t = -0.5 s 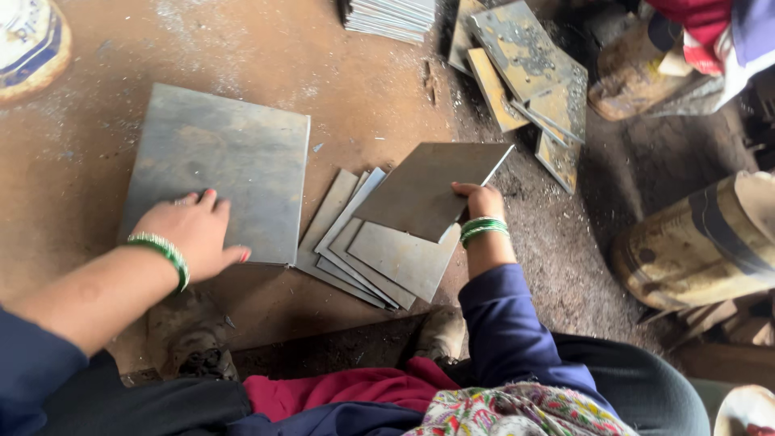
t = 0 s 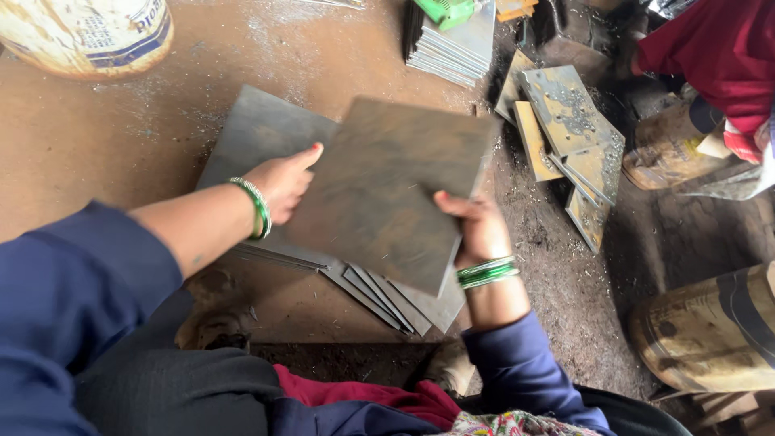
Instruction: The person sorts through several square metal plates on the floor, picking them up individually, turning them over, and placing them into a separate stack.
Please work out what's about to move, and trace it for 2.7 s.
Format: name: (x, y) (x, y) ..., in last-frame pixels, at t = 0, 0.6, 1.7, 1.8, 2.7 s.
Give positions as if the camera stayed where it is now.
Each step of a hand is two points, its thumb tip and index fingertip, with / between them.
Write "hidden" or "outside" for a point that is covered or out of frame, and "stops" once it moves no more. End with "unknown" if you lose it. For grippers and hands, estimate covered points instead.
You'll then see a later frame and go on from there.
square grey metal plate: (390, 191) (312, 215) (296, 178) (293, 174) (277, 181)
left hand: (315, 151)/(307, 177) (256, 213)/(235, 207) (229, 168)/(214, 175) (227, 161)/(211, 168) (211, 117)/(145, 22)
right hand: (442, 196)/(437, 179) (375, 219)/(368, 224) (370, 198)/(372, 200) (367, 197)/(373, 200) (392, 197)/(400, 171)

